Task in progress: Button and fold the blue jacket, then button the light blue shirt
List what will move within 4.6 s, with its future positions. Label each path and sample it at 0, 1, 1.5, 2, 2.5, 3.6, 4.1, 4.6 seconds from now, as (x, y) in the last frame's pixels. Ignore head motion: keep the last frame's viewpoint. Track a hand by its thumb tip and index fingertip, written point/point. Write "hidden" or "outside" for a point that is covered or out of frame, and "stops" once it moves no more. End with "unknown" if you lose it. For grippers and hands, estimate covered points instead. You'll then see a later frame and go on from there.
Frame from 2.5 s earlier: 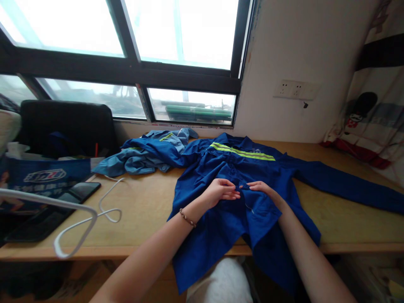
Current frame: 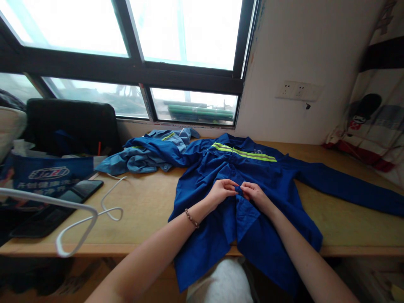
left hand: (239, 194)/(239, 187) (234, 183)/(229, 185) (238, 186)/(231, 183) (250, 221)/(249, 214) (245, 198)/(242, 197) (244, 192)/(240, 193) (241, 190)/(235, 189) (240, 191)/(233, 184)
right hand: (242, 187)/(244, 194) (252, 198)/(250, 193) unknown

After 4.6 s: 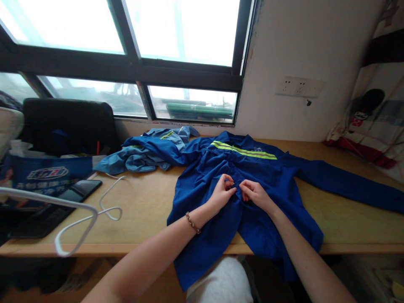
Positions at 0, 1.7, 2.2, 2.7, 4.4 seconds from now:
dark blue jacket with reflective stripe: (242, 180) (246, 218) (253, 230) (261, 244) hidden
left hand: (239, 189)/(233, 183) outside/(97, 278) unknown
right hand: (241, 186)/(241, 192) outside/(361, 300) unknown

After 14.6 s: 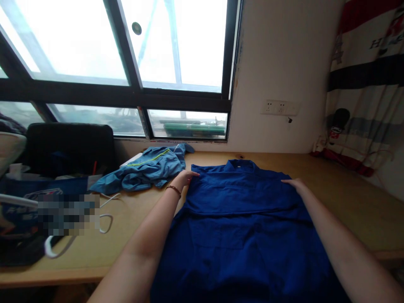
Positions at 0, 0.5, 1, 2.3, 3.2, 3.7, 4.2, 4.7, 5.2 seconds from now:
dark blue jacket with reflective stripe: (243, 234) (249, 196) (249, 218) (252, 224) (253, 230) (251, 228) (256, 216) (270, 224) (294, 212)
left hand: (199, 172)/(196, 173) (199, 127)/(198, 126) (165, 222)/(177, 217) (167, 234)/(184, 226) (212, 248)/(218, 238) (254, 243)/(247, 217) (236, 223)/(237, 209) (220, 188)/(215, 179) (253, 241)/(261, 221)

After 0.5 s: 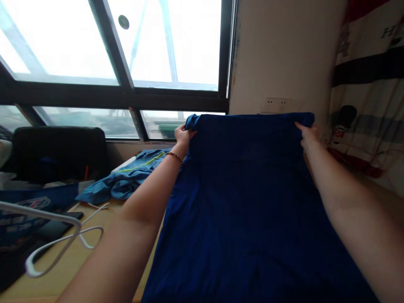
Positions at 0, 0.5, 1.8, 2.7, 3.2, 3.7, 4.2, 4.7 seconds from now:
dark blue jacket with reflective stripe: (249, 210) (249, 248) (252, 257) (254, 277) (251, 263) (258, 239) (275, 254) (304, 235)
left hand: (194, 129)/(193, 128) (154, 240)/(168, 233) (156, 255)/(176, 243) (206, 272)/(214, 258) (256, 265)/(247, 232) (234, 238)/(237, 221) (218, 197)/(212, 187) (255, 262)/(263, 237)

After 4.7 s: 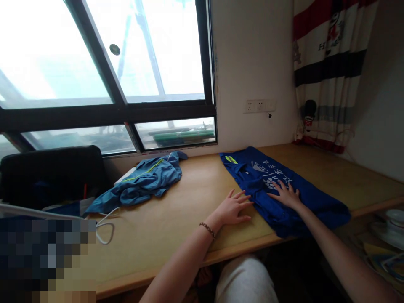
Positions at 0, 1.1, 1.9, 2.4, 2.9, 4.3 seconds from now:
dark blue jacket with reflective stripe: (278, 187) (285, 173) stops
light blue shirt: (144, 181) (144, 181) (145, 178) (176, 182) (210, 185) (199, 187)
left hand: (252, 221)/(256, 203) (241, 202)/(242, 199) (169, 186)/(166, 180) unknown
right hand: (269, 193)/(273, 182) (245, 168)/(244, 166) (227, 182)/(226, 185) (228, 182)/(226, 183) unknown

